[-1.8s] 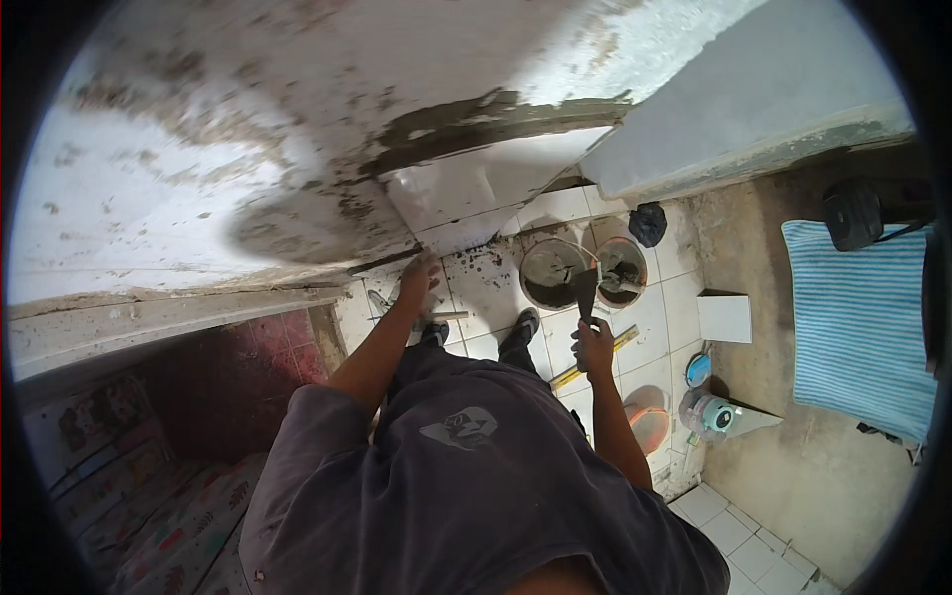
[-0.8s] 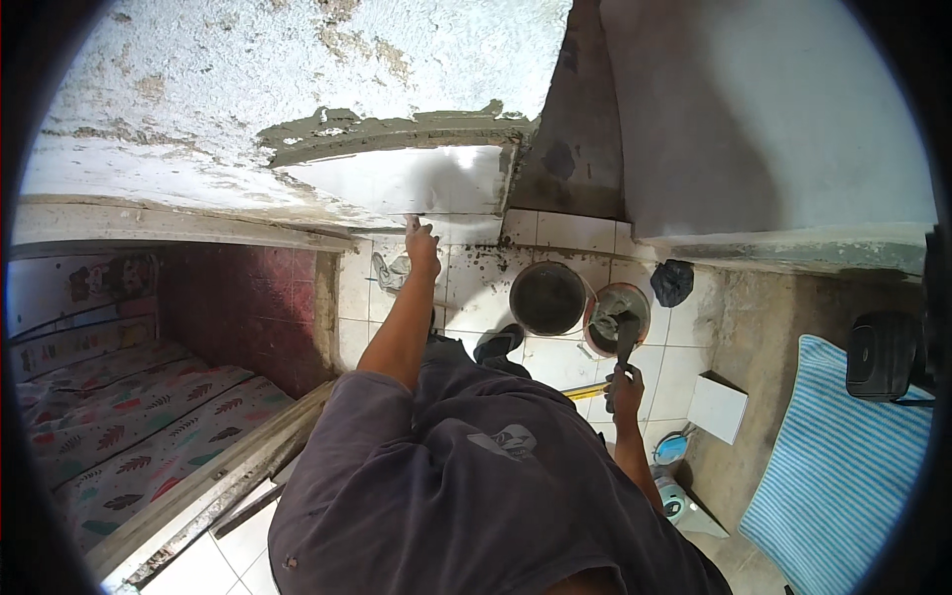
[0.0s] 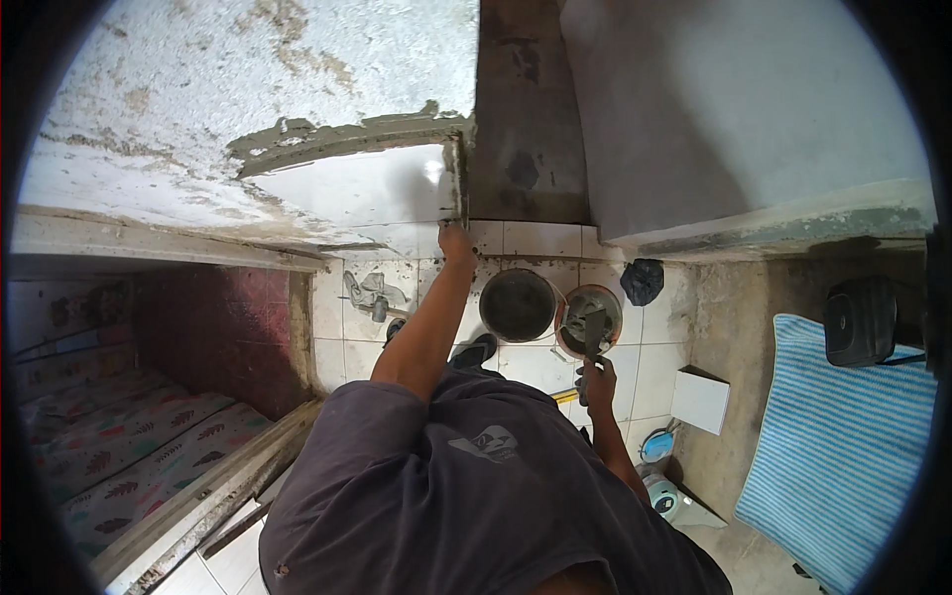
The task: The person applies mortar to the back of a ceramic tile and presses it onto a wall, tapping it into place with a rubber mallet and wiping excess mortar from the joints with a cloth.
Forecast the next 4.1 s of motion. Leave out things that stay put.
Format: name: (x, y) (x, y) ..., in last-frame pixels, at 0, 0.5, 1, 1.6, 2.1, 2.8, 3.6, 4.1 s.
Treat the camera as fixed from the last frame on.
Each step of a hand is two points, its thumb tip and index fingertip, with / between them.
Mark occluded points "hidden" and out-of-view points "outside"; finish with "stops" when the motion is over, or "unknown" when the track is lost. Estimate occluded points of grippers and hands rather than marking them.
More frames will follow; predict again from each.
metal mortar trowel: (592, 342) (581, 336) (578, 328) (491, 261) (453, 236) (490, 214) (581, 368) (565, 353)
left hand: (458, 222)/(455, 217) (438, 214)/(443, 211) (422, 198)/(439, 193) (344, 193)/(376, 188) (338, 310)/(347, 308) (336, 333)/(343, 336) (528, 337)/(516, 328) (422, 353)/(421, 353)
right hand: (588, 360)/(590, 358) (576, 355)/(578, 354) (574, 342)/(576, 340) (496, 250)/(487, 255) (463, 227)/(451, 238) (509, 228)/(481, 245) (583, 376)/(575, 379) (562, 355)/(560, 358)

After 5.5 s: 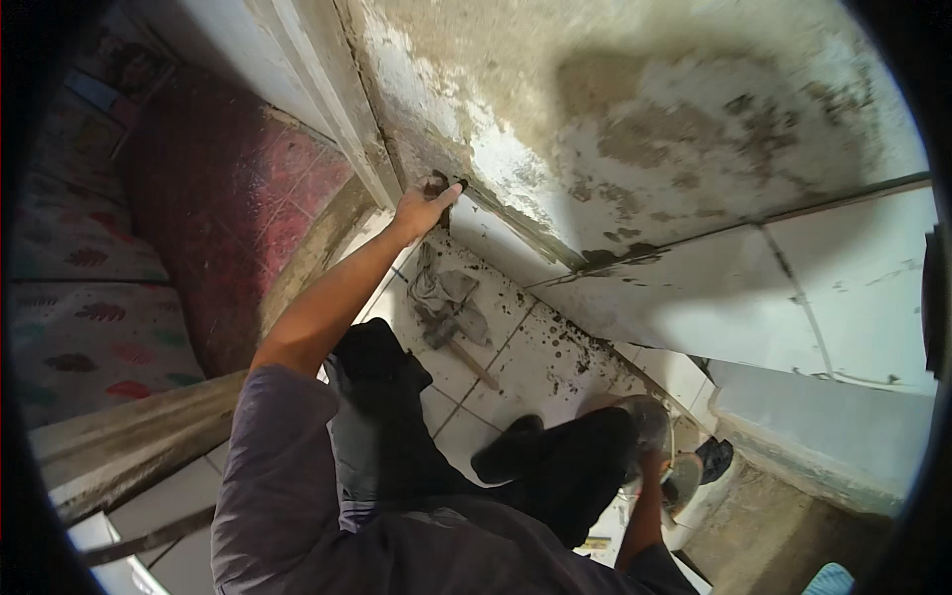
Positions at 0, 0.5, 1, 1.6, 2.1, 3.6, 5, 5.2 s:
metal mortar trowel: hidden hidden hidden hidden (614, 445) hidden (617, 423) (619, 427)
white ceramic tile with terracotta back: (503, 242) (494, 244) (467, 266) (468, 286) (464, 294) stops
left hand: (453, 190)/(437, 187) (465, 192)/(430, 177) (458, 249)/(463, 255) (439, 285)/(446, 283) (426, 293)/(436, 288) (397, 280)/(411, 272) (395, 285)/(410, 278) (395, 287)/(409, 281)
right hand: (637, 448)/(645, 441) (519, 271)/(537, 249) (510, 308)/(509, 295) (491, 349)/(495, 335) (629, 445)/(637, 447) (623, 455)/(624, 454) (603, 426)/(612, 431) (608, 429)/(615, 432)

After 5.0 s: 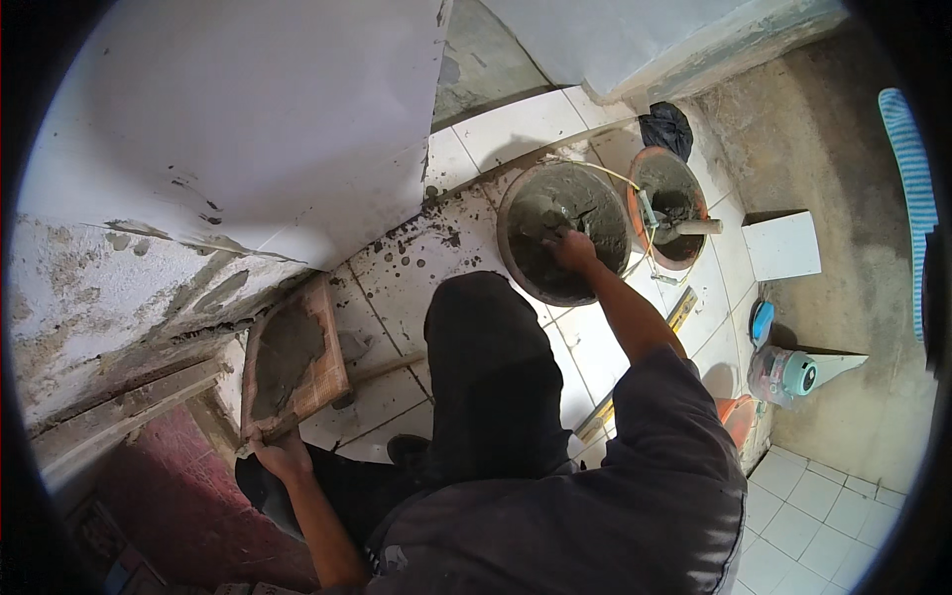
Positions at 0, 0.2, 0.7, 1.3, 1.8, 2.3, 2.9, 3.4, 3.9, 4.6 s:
metal mortar trowel: (552, 226) (557, 227) (558, 224) (274, 372) (280, 371) (270, 333) (271, 317) (316, 332) (509, 215) (587, 227)
white ceramic tile with terracotta back: (292, 360) (295, 358) (288, 370) (285, 388) (283, 385) (287, 381) (289, 378) (288, 383) (296, 362) (296, 367)
left hand: (254, 428)/(257, 406) (257, 429)/(260, 407) (269, 431)/(273, 416) (251, 442)/(264, 394) (257, 437)/(266, 390) (257, 437)/(276, 393) (261, 433)/(279, 392) (256, 434)/(272, 394) (259, 432)/(268, 400) (257, 440)/(266, 407)
right hand: (545, 245)/(560, 236) (551, 243)/(562, 233) (572, 248)/(574, 235) (306, 373)/(298, 345) (301, 362)/(287, 342) (296, 332)/(282, 316) (304, 312)/(286, 302) (337, 327)/(325, 309) (527, 233)/(531, 220) (599, 242)/(602, 233)

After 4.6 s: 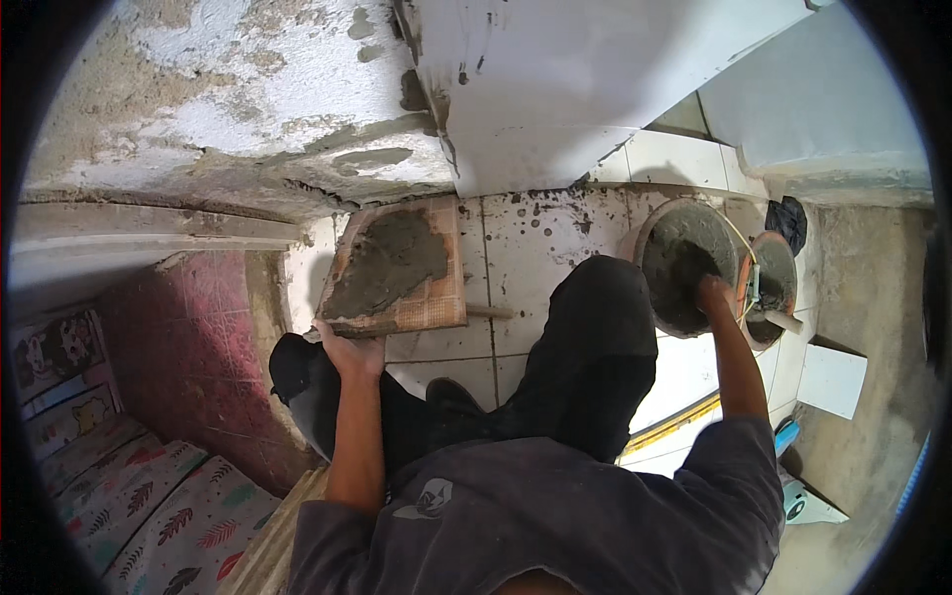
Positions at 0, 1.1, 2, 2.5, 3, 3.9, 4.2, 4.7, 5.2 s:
metal mortar trowel: (693, 272) (669, 259) (505, 242) (440, 280) (433, 247) (462, 223) (520, 245) (691, 268) (675, 256)
right hand: (698, 290)/(703, 284) (661, 263)/(670, 265) (544, 261)/(540, 235) (485, 274)/(476, 256) (475, 251)/(470, 233) (504, 240)/(482, 227) (560, 260)/(540, 240) (696, 283)/(708, 279) (662, 263)/(675, 265)

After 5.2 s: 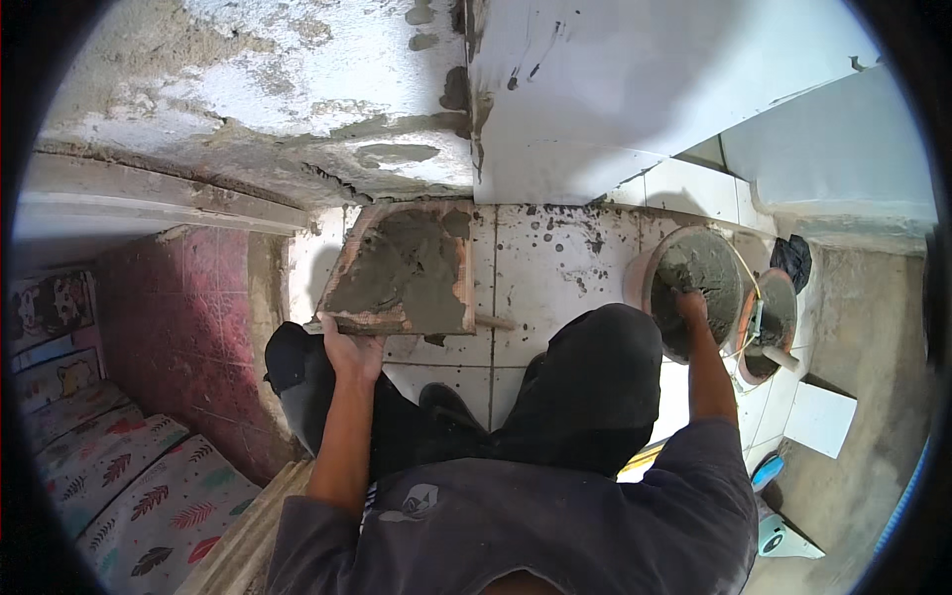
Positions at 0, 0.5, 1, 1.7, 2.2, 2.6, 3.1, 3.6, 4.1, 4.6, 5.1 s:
metal mortar trowel: (683, 283) (682, 282) (689, 276) (578, 235) (448, 224) (469, 214) (707, 286) (692, 297) (686, 292) (664, 281) (696, 269)
right hand: (669, 288)/(681, 292) (672, 283)/(680, 291) (686, 290)/(684, 296) (606, 265)/(609, 243) (492, 239)/(487, 222) (506, 240)/(506, 215) (715, 311)/(725, 299) (689, 313)/(692, 310) (674, 314)/(682, 305) (666, 295)/(672, 285) (698, 298)/(704, 278)

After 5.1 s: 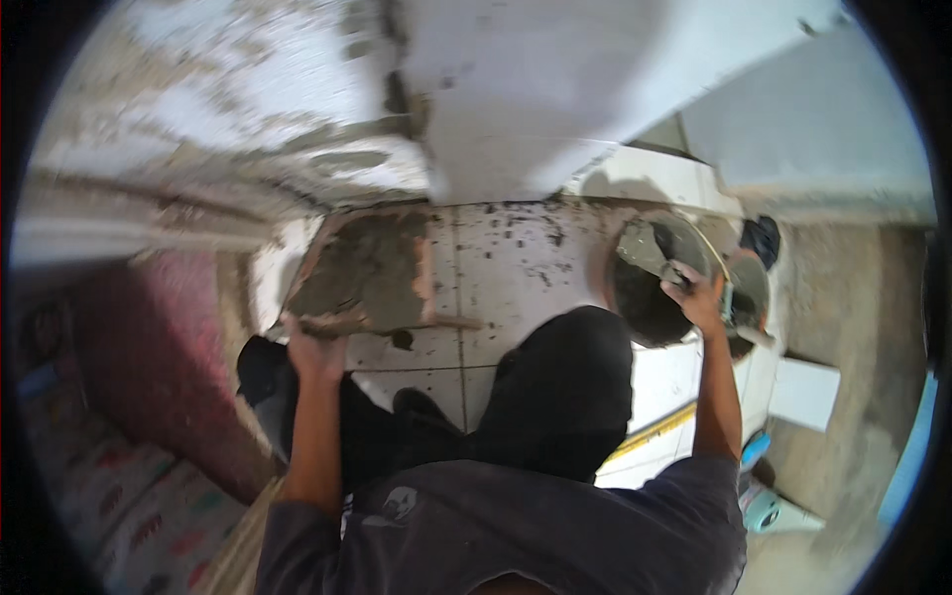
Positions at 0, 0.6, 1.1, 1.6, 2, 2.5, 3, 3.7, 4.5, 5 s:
metal mortar trowel: (654, 256) (405, 269) (401, 285) (394, 266) (404, 244) (562, 230) (688, 279) hidden hidden hidden
white ceramic tile with terracotta back: (361, 271) (353, 272) (350, 271) (347, 270) (342, 264) (344, 250) (350, 206) (349, 188) (347, 189) (336, 193)
left hand: (283, 316)/(307, 295) (281, 297)/(313, 274) (281, 295)/(314, 272) (280, 291)/(310, 268) (280, 280)/(310, 258) (284, 253)/(312, 237) (288, 188)/(312, 186) (280, 177)/(314, 176) (307, 190)/(306, 206) (339, 199)/(282, 210)
right hand: (658, 284)/(664, 264) (453, 274)/(437, 250) (457, 273)/(438, 261) (448, 265)/(433, 251) (452, 251)/(439, 228) (579, 251)/(572, 225) (690, 290)/(701, 277) (383, 170)/(402, 176) (403, 178)/(405, 188) (402, 191)/(407, 196)

